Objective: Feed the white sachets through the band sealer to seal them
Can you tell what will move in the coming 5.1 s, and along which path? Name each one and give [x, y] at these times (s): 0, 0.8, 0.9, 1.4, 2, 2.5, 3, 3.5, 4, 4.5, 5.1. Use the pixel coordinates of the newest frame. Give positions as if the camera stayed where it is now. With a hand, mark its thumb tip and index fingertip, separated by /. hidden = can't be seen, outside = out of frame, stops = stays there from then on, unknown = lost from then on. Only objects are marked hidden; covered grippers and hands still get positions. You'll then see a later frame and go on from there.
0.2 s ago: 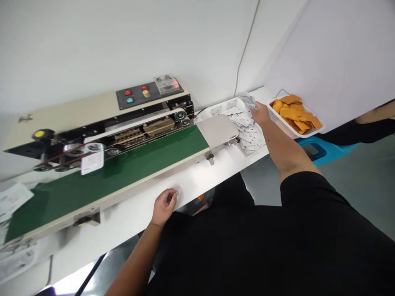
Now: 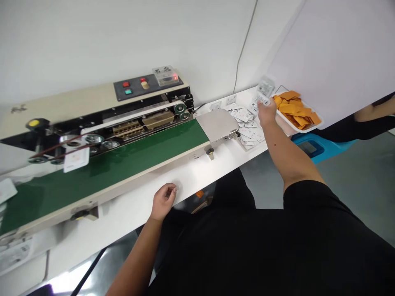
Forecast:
stack of white sachets: [237, 111] [179, 180] [180, 180] [178, 180] [178, 178] [176, 180] [182, 183] [176, 179] stops
white sachet: hidden hidden hidden hidden hidden [182, 194] [187, 204] [188, 158] [182, 131] [186, 146] [186, 148]
left hand: [175, 190]/[175, 189] [180, 180]/[178, 171] [180, 181]/[179, 172] [180, 186]/[173, 173] [183, 185]/[172, 171] [183, 186]/[171, 172] [183, 187]/[179, 175] [181, 184]/[173, 173] stops

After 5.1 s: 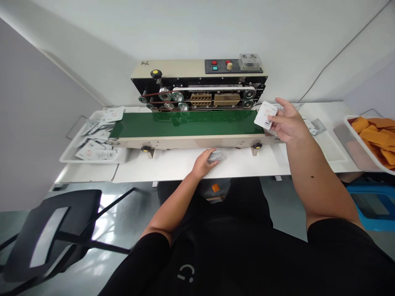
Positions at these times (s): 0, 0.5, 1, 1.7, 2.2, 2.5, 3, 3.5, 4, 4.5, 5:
white sachet: [266, 115] [266, 106] [250, 106] [206, 108] stops
white sachet: hidden hidden hidden hidden hidden hidden hidden [242, 160] [255, 129] [258, 104] [124, 113]
left hand: [217, 162]/[216, 150] [218, 161]/[216, 149] [219, 161]/[216, 150] [219, 161]/[214, 147] [221, 162]/[216, 151] [222, 165]/[216, 152] [223, 169]/[219, 155] [221, 166]/[220, 152] stops
right hand: [268, 118]/[274, 103] [274, 110]/[281, 101] [256, 112]/[265, 103] [232, 148]/[235, 147] [224, 160]/[225, 156] [226, 162]/[226, 157] [226, 164]/[224, 162] [250, 158]/[245, 157] [261, 134]/[261, 132] [263, 109]/[264, 106] [245, 137]/[243, 134]

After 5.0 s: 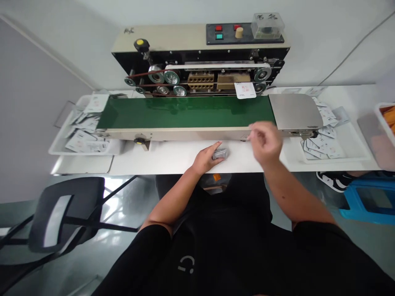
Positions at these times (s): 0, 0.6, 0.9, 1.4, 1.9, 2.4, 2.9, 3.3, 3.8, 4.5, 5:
white sachet: hidden hidden [227, 145] [228, 150] [268, 133] [272, 88] [244, 89] [95, 108] stops
white sachet: hidden hidden hidden hidden hidden hidden hidden hidden [228, 144] [230, 148] [250, 137]
left hand: [222, 160]/[220, 142] [224, 161]/[217, 142] [223, 156]/[217, 141] [220, 157]/[219, 148] [221, 158]/[221, 148] [221, 157]/[220, 147] [220, 157]/[220, 147] [220, 155]/[215, 141] [218, 151]/[213, 139] stops
right hand: [251, 132]/[249, 127] [223, 157]/[224, 158] [229, 151]/[227, 152] [229, 156]/[231, 146] [263, 137]/[269, 132] [279, 97]/[275, 94] [252, 99]/[253, 94] [219, 158]/[222, 147] [229, 149]/[228, 151] [227, 153]/[228, 148] [252, 140]/[253, 135]

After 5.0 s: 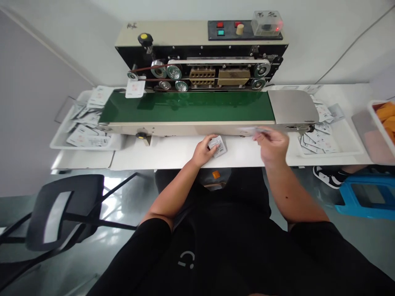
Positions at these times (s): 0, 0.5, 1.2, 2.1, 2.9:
white sachet: [250, 131] [269, 87] [254, 87] [208, 89] [208, 89]
white sachet: hidden hidden hidden [219, 147] [236, 139]
left hand: [218, 146]/[216, 138] [217, 146]/[216, 138] [218, 147]/[217, 138] [219, 148]/[215, 137] [222, 155]/[220, 144]
right hand: [252, 133]/[253, 128] [275, 94]/[278, 84] [256, 92]/[265, 87] [225, 153]/[224, 153] [242, 142]/[243, 141]

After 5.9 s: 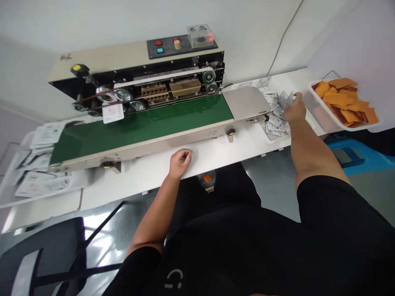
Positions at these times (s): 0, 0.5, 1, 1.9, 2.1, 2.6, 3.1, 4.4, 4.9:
stack of white sachets: [286, 102] [307, 101] [222, 144] [196, 153] [198, 154] [195, 152] [197, 153] [192, 151] [195, 154]
left hand: [190, 154]/[191, 154] [191, 155]/[193, 155] [203, 166]/[195, 145] [198, 159]/[190, 146] [200, 160]/[194, 149] [196, 158]/[189, 148] [195, 159]/[188, 146] [193, 155]/[185, 148] [195, 157]/[189, 150]
right hand: [289, 110]/[296, 104] [301, 99]/[301, 89] [222, 143]/[230, 131] [196, 158]/[190, 149] [196, 160]/[197, 150] [200, 157]/[197, 151] [199, 157]/[196, 151] [202, 150]/[200, 147] [204, 151]/[203, 145]

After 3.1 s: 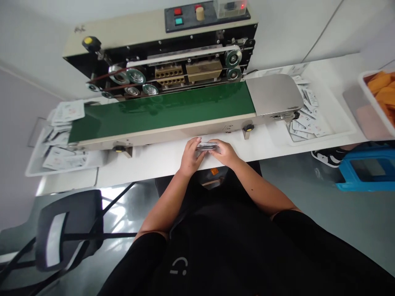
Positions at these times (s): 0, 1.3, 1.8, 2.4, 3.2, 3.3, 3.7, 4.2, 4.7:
white sachet: hidden hidden [215, 144] [247, 80] [203, 84] stops
white sachet: hidden hidden hidden hidden hidden hidden hidden [214, 146] [232, 131]
right hand: [210, 151]/[207, 144] [214, 145]/[212, 140] [215, 145]/[215, 138] [246, 84]/[253, 86] [209, 109]/[220, 102] [211, 129]/[217, 127] [211, 152]/[210, 152] [214, 149]/[216, 146] [232, 136]/[236, 131]

